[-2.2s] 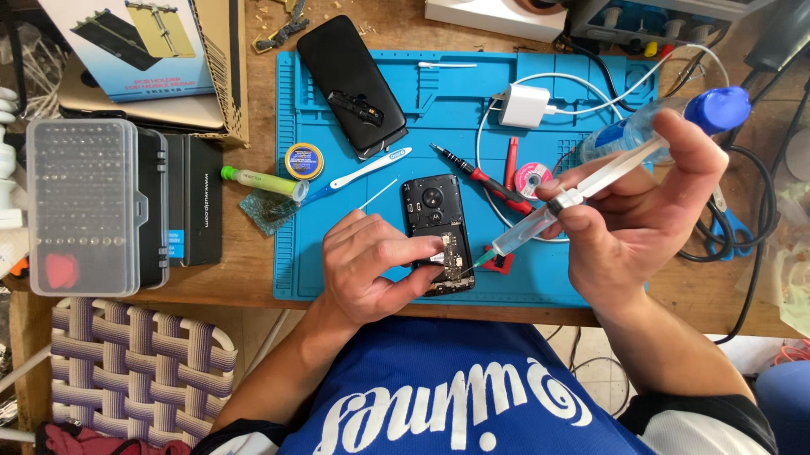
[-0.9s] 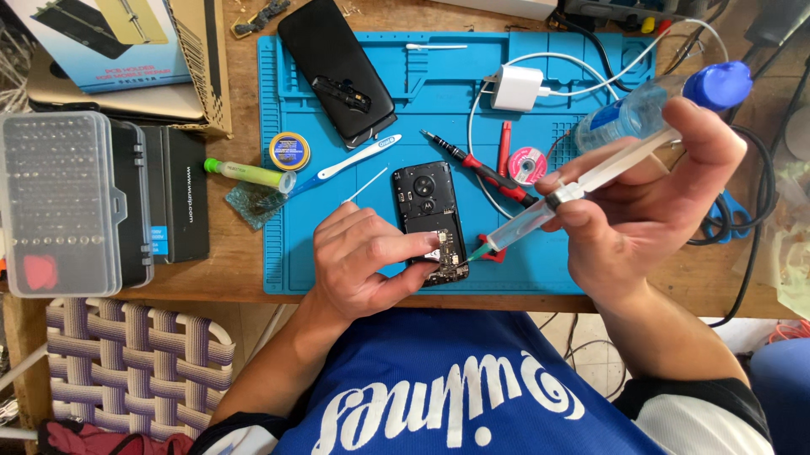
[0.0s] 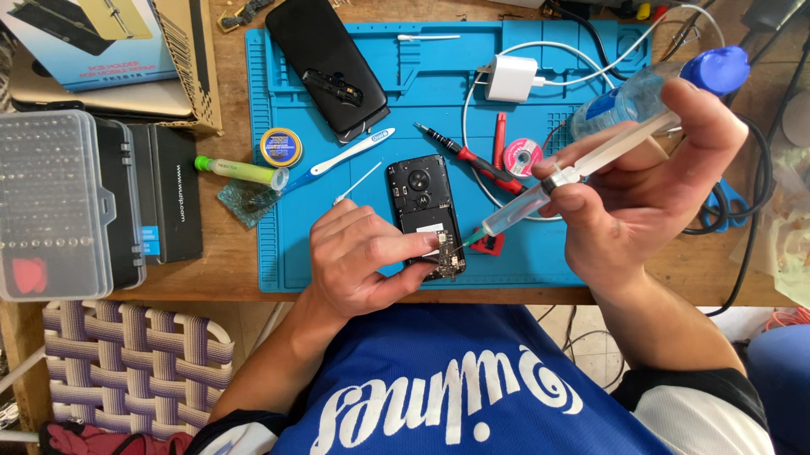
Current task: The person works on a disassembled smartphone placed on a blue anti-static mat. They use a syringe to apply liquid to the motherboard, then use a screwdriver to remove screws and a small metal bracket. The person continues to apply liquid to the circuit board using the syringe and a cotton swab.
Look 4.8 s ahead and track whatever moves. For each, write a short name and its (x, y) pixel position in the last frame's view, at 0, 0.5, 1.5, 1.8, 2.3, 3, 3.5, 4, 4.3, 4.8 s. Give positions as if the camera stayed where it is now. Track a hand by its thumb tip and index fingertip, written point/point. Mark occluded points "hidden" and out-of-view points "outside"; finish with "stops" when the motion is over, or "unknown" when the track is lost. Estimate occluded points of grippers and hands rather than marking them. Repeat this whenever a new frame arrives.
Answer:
clear syringe with green needle: (559, 182) (568, 179) (577, 175) (577, 175) (587, 177) (606, 169) (505, 200) hidden hidden hidden
small phone circuit board: (445, 254) (444, 257) (449, 266) (450, 268) (448, 272) (418, 254) (423, 266) (433, 280) (420, 291) (410, 306)
blue and white toothbrush: (337, 159) (337, 159) (337, 159) (337, 159) (337, 159) (337, 159) (337, 159) (337, 159) (337, 159) (354, 172)
left hand: (434, 261)/(432, 240) (432, 258)/(430, 245) (434, 274)/(435, 252) (436, 273)/(434, 254) (435, 274)/(433, 256) (407, 263)/(399, 243) (419, 273)/(417, 247) (421, 292)/(426, 264) (406, 303)/(407, 276) (394, 318)/(399, 287)
right hand: (564, 194)/(671, 96) (573, 190)/(684, 95) (586, 190)/(705, 92) (581, 188)/(704, 96) (590, 188)/(719, 91) (614, 162)/(747, 96) (489, 204)/(545, 215) (416, 225)/(425, 214) (353, 204)/(333, 160) (351, 177)/(363, 170)

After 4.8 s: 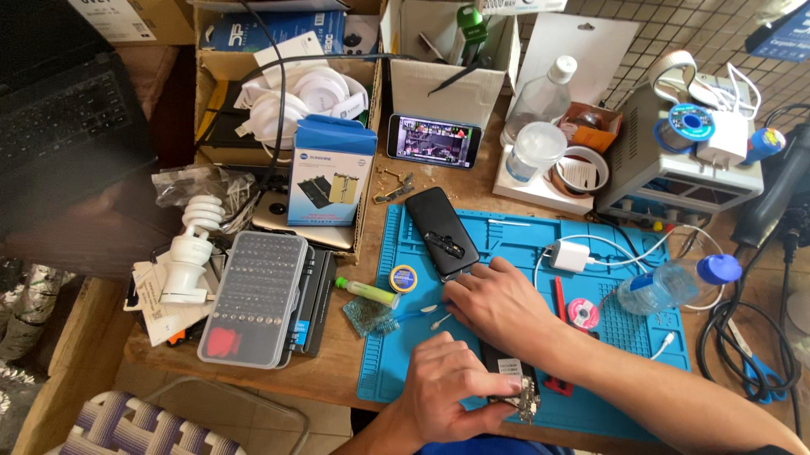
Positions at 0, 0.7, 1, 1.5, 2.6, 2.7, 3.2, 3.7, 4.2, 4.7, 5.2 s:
small phone circuit board: (526, 398) (536, 398) (517, 370) (522, 361) (529, 365) (529, 365) (528, 365) (528, 363) (536, 365) (538, 370) (522, 353)
blue and white toothbrush: (456, 300) (486, 317) (528, 311) (531, 317) (542, 330) (542, 330) (542, 336) (555, 314) (566, 344) (561, 346) (582, 336)
left hand: (514, 406)/(516, 382) (527, 407)/(526, 386) (517, 380)/(513, 355) (523, 371)/(517, 347) (528, 375)/(522, 353) (528, 375)/(522, 353) (528, 376)/(524, 353) (526, 374)/(521, 352) (533, 367)/(527, 348) (534, 366)/(520, 356) (515, 355)/(506, 343)
right hand: (449, 304)/(460, 301) (501, 322)/(506, 320) (553, 320)/(560, 312) (558, 325)/(573, 320) (552, 337)/(557, 331) (553, 336)/(556, 331) (550, 341)/(550, 335) (571, 331)/(553, 289) (580, 364)/(561, 311) (581, 379)/(542, 314) (594, 340)/(589, 318)

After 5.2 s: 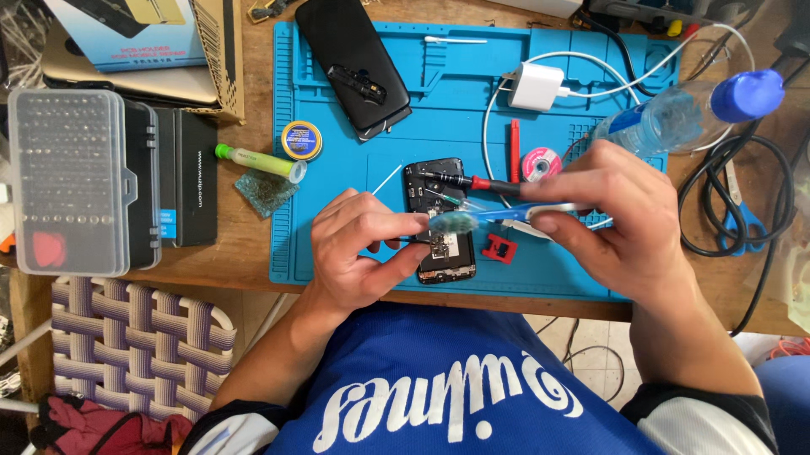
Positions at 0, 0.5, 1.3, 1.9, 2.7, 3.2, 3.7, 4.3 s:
small phone circuit board: (438, 239) (438, 237) (448, 247) (448, 248) (443, 245) (447, 255) (449, 269) (464, 259)
blue and white toothbrush: (519, 212) (506, 220) (511, 222) (514, 210) (523, 220) (513, 223) (514, 245) (481, 233)
left hand: (429, 241)/(419, 227) (432, 241)/(419, 228) (440, 245)/(436, 232) (437, 246)/(430, 232) (432, 250)/(422, 234) (440, 254)/(433, 240) (438, 259)/(432, 245) (454, 254)/(412, 250)
right hand: (533, 218)/(532, 188) (510, 227)/(519, 201) (517, 217)/(529, 209) (522, 213)/(531, 197) (528, 214)/(541, 202) (521, 218)/(529, 205) (518, 247)/(522, 229) (457, 290)/(454, 228)

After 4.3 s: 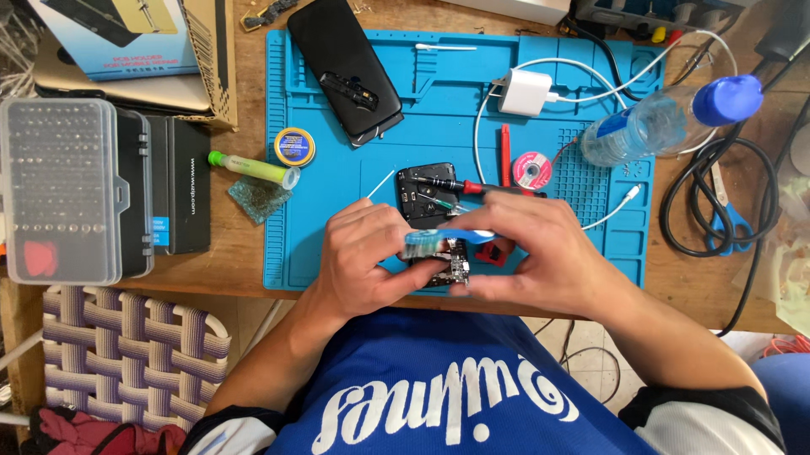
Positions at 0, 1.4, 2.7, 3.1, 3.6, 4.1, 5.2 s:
small phone circuit board: (457, 262) (468, 280) (457, 257) (461, 232) (456, 233) (451, 234) (453, 255)
blue and white toothbrush: (473, 235) (486, 251) (475, 241) (481, 217) (486, 247) (471, 252) (483, 218)
black tweezers: hidden hidden (432, 298) (407, 265) (376, 225) (346, 186) (346, 186)
left hand: (447, 257)/(406, 254) (426, 259)/(425, 257) (449, 243)/(445, 235) (455, 321)/(440, 301) (420, 249)/(411, 214) (449, 253)/(439, 252) (473, 285)/(459, 219)
right hand: (450, 292)/(446, 231) (465, 307)/(451, 243) (450, 283)/(445, 215) (455, 253)/(457, 190) (449, 269)/(446, 204) (444, 264)/(445, 207) (457, 246)/(459, 249)

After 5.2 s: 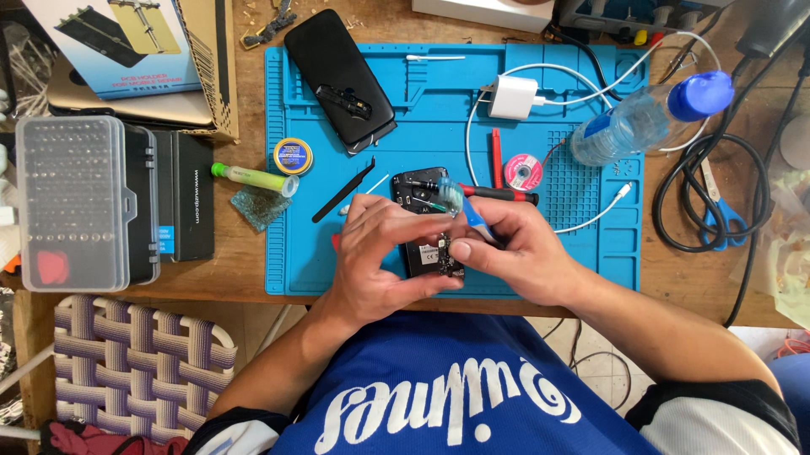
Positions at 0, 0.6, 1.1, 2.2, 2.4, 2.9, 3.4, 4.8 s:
small phone circuit board: (444, 254) (406, 250) (408, 245) (285, 222) (277, 245) (278, 268) (267, 274) (329, 236)
blue and white toothbrush: (473, 219) (471, 225) (479, 214) (431, 195) (403, 201) (367, 198) (364, 188) (466, 229)
white cotton swab: (367, 192) (367, 192) (367, 192) (367, 192) (367, 192) (367, 192) (375, 204) (427, 225)
left hand: (463, 282)/(447, 219) (431, 285)/(412, 214) (431, 280)/(411, 209) (313, 254)/(268, 183) (307, 282)/(277, 207) (308, 307)/(281, 227) (293, 311)/(269, 231) (362, 266)/(329, 202)
right hand: (449, 246)/(451, 250) (471, 233)/(476, 210) (486, 218)/(491, 202) (442, 193)/(434, 182) (405, 202)/(393, 193) (379, 198)/(376, 187) (376, 192)/(381, 176) (454, 233)/(452, 227)

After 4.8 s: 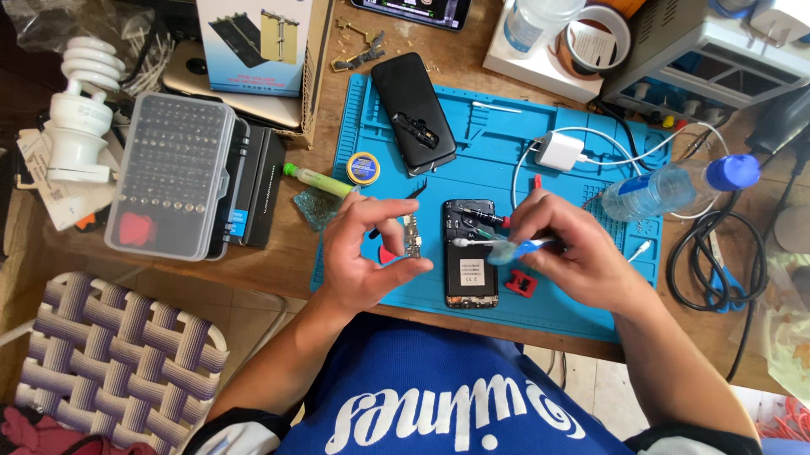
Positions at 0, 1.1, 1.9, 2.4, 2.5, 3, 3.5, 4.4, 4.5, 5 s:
small phone circuit board: (411, 235) (470, 248) (468, 253) (473, 257) (472, 257) (475, 257) (478, 260) (473, 255) (468, 254) (463, 262)
blue and white toothbrush: (526, 248) (539, 268) (546, 279) (562, 255) (549, 253) (544, 269) (548, 255) (546, 246) (552, 241) (510, 247)
white cotton swab: (481, 243) (484, 266) (490, 252) (502, 254) (496, 249) (494, 263) (498, 248) (509, 242) (506, 236) (483, 230)
left hand: (437, 266)/(415, 206) (491, 285)/(478, 219) (488, 287)/(478, 221) (490, 291)/(482, 223) (491, 293)/(484, 224) (493, 293)/(486, 224) (496, 291)/(488, 227) (493, 291)/(485, 220) (491, 289)/(479, 220) (483, 297)/(473, 228)
right hand: (516, 250)/(513, 245) (521, 271)/(519, 259) (520, 272)/(526, 264) (521, 251)/(528, 238) (514, 251)/(523, 237) (512, 270)/(520, 255) (518, 254)/(526, 242) (528, 241)/(535, 236) (533, 239)/(537, 237) (525, 243)/(521, 229)

